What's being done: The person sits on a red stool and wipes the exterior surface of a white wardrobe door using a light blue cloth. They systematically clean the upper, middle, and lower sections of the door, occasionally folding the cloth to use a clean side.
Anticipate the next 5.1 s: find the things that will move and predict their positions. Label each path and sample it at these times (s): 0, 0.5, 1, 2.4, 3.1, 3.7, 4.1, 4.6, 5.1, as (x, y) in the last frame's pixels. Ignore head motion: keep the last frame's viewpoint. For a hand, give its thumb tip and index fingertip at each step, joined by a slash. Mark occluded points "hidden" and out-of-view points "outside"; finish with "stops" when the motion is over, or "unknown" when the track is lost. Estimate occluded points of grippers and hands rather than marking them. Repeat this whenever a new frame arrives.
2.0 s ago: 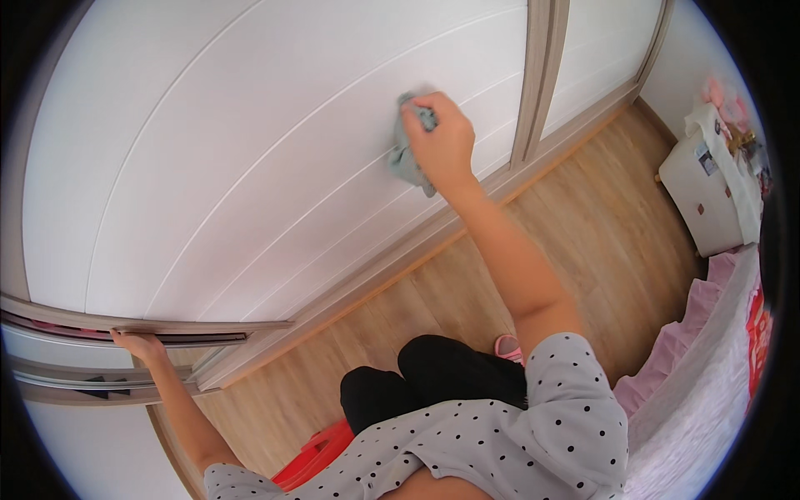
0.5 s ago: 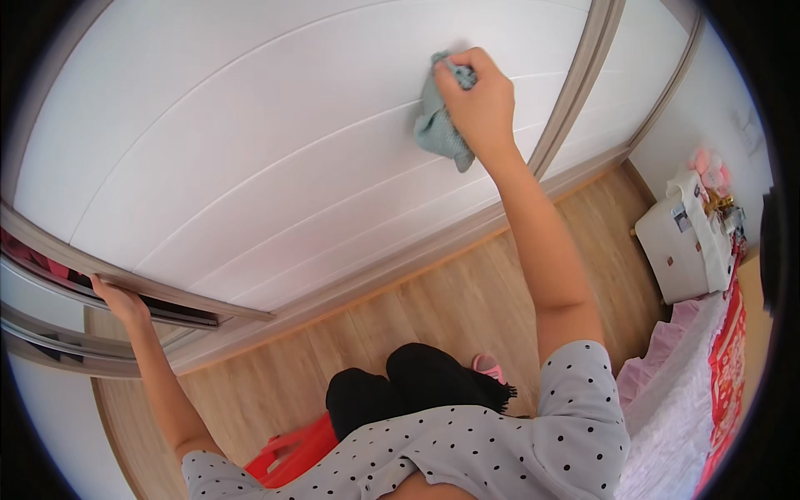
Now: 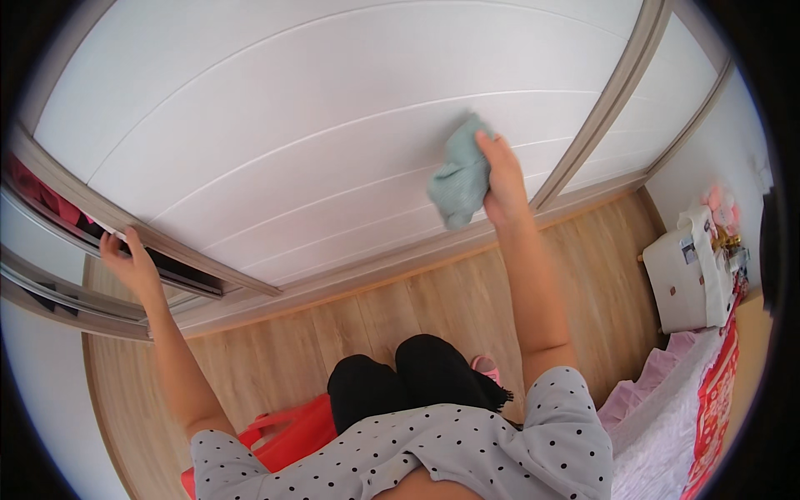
light blue cloth: (460, 172) (400, 221) (358, 214) (619, 72) (572, 147) (388, 180) (551, 131) (553, 176) (561, 138)
left hand: (122, 231)/(113, 226) (372, 243)/(365, 212) (369, 233)/(356, 217) (109, 226)/(115, 217) (97, 225)/(109, 213) stops
right hand: (481, 131)/(476, 128) (434, 215)/(430, 176) (406, 219)/(399, 209) (591, 65)/(603, 65) (562, 159)/(573, 147) (405, 198)/(405, 176) (543, 130)/(552, 126) (563, 167)/(560, 167) (557, 132)/(563, 133)

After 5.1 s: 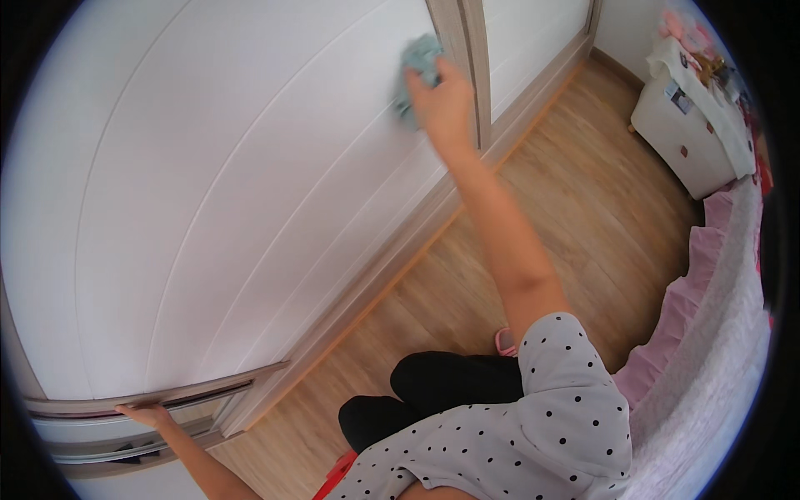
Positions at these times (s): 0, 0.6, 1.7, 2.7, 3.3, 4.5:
light blue cloth: (416, 77) (414, 91) (340, 190) (361, 227) (377, 216) (409, 176)
right hand: (405, 77)/(416, 70) (407, 75)/(421, 68) (347, 176)/(354, 171) (362, 210)/(373, 202) (375, 197)/(385, 195) (413, 158)/(423, 156)

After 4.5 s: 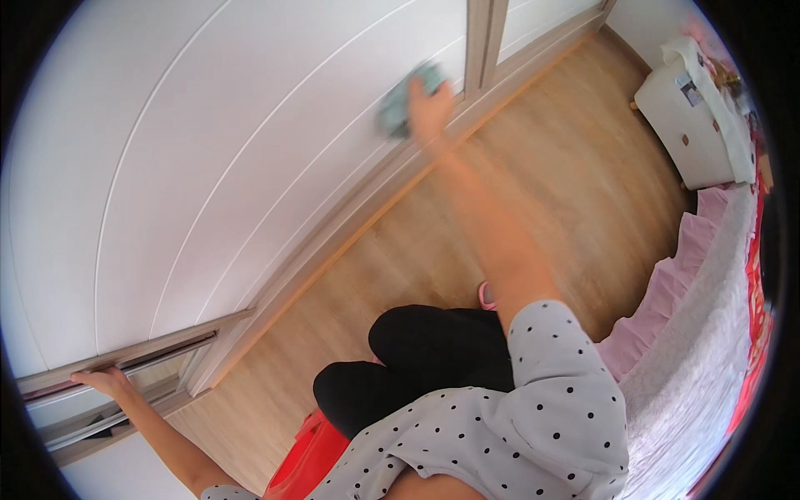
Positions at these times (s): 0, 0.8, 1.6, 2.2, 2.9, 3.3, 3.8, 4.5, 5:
light blue cloth: (406, 101) (432, 86) (407, 91) (447, 68) (446, 73) (451, 77) (443, 99) (446, 105) (443, 108)
right hand: (414, 81)/(424, 82) (443, 68)/(446, 69) (420, 75)/(429, 72) (454, 53)/(467, 44) (430, 76)/(445, 58) (444, 86)/(458, 70) (444, 94)/(452, 88) (454, 96)/(457, 91) (452, 100)/(453, 100)

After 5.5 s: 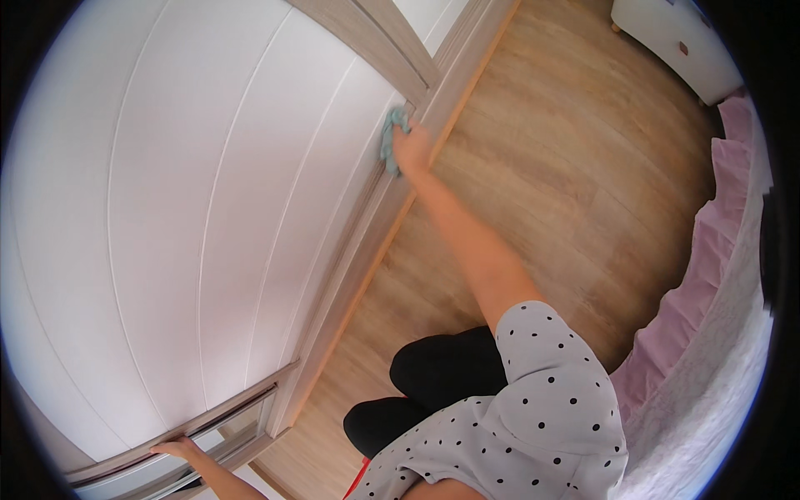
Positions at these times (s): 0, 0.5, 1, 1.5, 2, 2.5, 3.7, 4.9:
light blue cloth: (392, 136) (397, 122) (398, 129) (402, 130) (397, 132) (393, 101) (401, 120) (410, 124)
right hand: (392, 128)/(394, 130) (398, 111)/(405, 105) (400, 117)/(410, 107) (403, 121)/(410, 106) (400, 120)/(404, 107) (402, 90)/(407, 77) (408, 101)/(414, 103) (416, 106)/(422, 101)

